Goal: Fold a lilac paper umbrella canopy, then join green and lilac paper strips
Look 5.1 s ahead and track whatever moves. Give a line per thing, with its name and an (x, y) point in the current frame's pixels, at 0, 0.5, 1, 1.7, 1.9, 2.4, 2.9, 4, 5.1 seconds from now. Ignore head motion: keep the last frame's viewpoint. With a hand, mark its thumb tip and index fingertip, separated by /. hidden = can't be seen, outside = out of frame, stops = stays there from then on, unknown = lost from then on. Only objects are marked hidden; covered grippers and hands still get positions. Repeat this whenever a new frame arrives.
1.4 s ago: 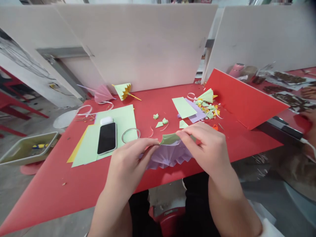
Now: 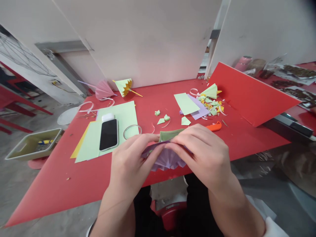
green and lilac pleated paper umbrella canopy: (167, 153) (174, 152) (165, 149) (163, 154) (163, 153) (163, 154) (164, 153) (166, 148) (165, 151)
left hand: (158, 144)/(158, 142) (158, 147)/(157, 147) (152, 140)/(152, 140) (154, 141)/(156, 125) (156, 144)/(159, 130) (157, 146)/(162, 134) (158, 146)/(164, 137) (154, 141)/(163, 136) (153, 139)/(160, 130)
right hand: (171, 144)/(175, 148) (194, 130)/(191, 142) (188, 119)/(183, 116) (170, 132)/(170, 133) (169, 134)/(170, 135) (168, 135)/(170, 137) (170, 134)/(171, 136) (176, 137)/(167, 129) (177, 148)/(172, 148)

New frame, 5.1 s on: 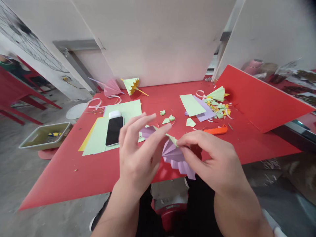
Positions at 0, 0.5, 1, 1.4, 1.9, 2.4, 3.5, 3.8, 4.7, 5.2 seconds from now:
green and lilac pleated paper umbrella canopy: (173, 150) (181, 152) (185, 160) (179, 153) (177, 147) (173, 147) (171, 153) (173, 153) stops
left hand: (161, 137)/(169, 129) (168, 143)/(174, 142) (169, 144)/(174, 143) (164, 142)/(173, 137) (160, 148)/(174, 140) (161, 141)/(165, 135) (164, 144)/(166, 136) (162, 143)/(163, 134) (158, 143)/(162, 140) (161, 144)/(164, 144)
right hand: (185, 147)/(179, 147) (183, 147)/(180, 141) (180, 147)/(175, 144) (180, 146)/(180, 144) (181, 147)/(181, 149) (172, 150)/(172, 151) (171, 141)/(167, 139) (172, 142)/(167, 139) (176, 141)/(174, 140) (175, 142)/(173, 142)

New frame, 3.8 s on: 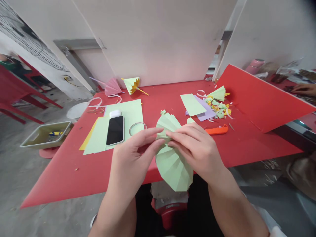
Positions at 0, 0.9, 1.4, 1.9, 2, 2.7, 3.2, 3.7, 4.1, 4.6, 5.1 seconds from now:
green and lilac pleated paper umbrella canopy: (173, 153) (175, 152) (175, 152) (176, 154) (176, 153) (175, 153) (173, 152) (172, 159) (169, 154) (172, 153) (167, 155)
left hand: (163, 142)/(164, 133) (158, 142)/(162, 140) (161, 144)/(164, 143) (162, 144)/(165, 142) (163, 145)/(165, 142) (161, 143)/(163, 142) (152, 131)/(156, 122) (161, 139)/(164, 136) (159, 141)/(163, 140) (157, 139)/(161, 131) (159, 143)/(163, 144)
right hand: (172, 142)/(167, 138) (177, 140)/(175, 139) (175, 142)/(173, 141) (177, 143)/(175, 144) (178, 142)/(175, 145) (176, 142)/(174, 145) (175, 142)/(172, 148) (167, 149)/(164, 152) (167, 151)/(162, 148) (174, 138)/(172, 139) (172, 141)/(170, 139)

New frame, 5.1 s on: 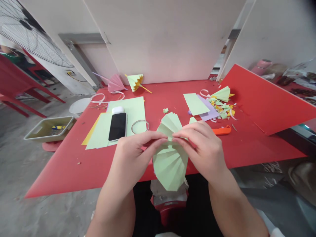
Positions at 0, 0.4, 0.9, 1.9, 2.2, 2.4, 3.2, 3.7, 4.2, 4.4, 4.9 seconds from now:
green and lilac pleated paper umbrella canopy: (171, 153) (172, 154) (172, 153) (172, 156) (178, 154) (176, 159) (169, 142) (174, 138) (174, 142) (178, 148) (184, 144)
left hand: (163, 140)/(167, 142) (162, 137)/(165, 138) (167, 140)/(166, 139) (165, 138)/(165, 141) (148, 125)/(153, 119) (153, 128)/(156, 118) (152, 123)/(153, 124) (163, 132)/(167, 129) (163, 138)/(171, 135) (169, 142)/(178, 140) (175, 147)/(181, 146)
right hand: (176, 139)/(174, 137) (174, 139)/(174, 141) (175, 139)/(174, 142) (173, 138)/(172, 142) (178, 130)/(179, 134) (176, 130)/(180, 134) (186, 130)/(193, 125) (184, 127)/(182, 127) (186, 139)/(179, 139) (188, 137)/(183, 136) (189, 141)/(181, 140)

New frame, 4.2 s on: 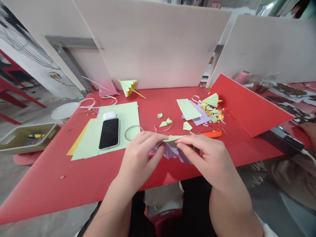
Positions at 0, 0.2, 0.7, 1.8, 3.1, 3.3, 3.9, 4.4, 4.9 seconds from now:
green and lilac pleated paper umbrella canopy: (171, 147) (176, 154) (181, 149) (183, 150) (180, 148) (181, 147) (179, 150) stops
left hand: (160, 144)/(168, 141) (166, 148)/(175, 145) (172, 153)/(178, 152) (172, 154)/(181, 150) (170, 150)/(180, 142) (167, 148)/(176, 142) (169, 148)/(173, 143) (168, 148)/(171, 145) (166, 148)/(169, 145)
right hand: (182, 145)/(176, 144) (185, 142)/(180, 141) (186, 146)/(178, 145) (191, 145)/(181, 144) (189, 142)/(186, 146) (192, 140)/(189, 142) (190, 139)/(189, 139) (193, 136)/(192, 138) (188, 142)/(187, 136)

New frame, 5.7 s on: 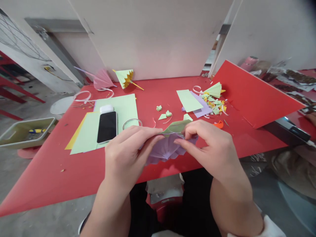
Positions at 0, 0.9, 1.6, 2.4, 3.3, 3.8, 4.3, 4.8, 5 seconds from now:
left hand: (159, 137)/(163, 135) (160, 141)/(164, 140) (155, 138)/(161, 139) (159, 140)/(162, 130) (163, 141)/(167, 137) (165, 140)/(168, 133) (161, 138)/(167, 129) (162, 137)/(167, 131) (163, 138)/(167, 132)
right hand: (179, 139)/(187, 143) (180, 138)/(173, 133) (183, 130)/(180, 129) (179, 131)/(177, 134) (179, 130)/(181, 134) (178, 132)/(178, 136) (178, 134)/(178, 137) (174, 139)/(174, 142) (174, 140)/(174, 142)

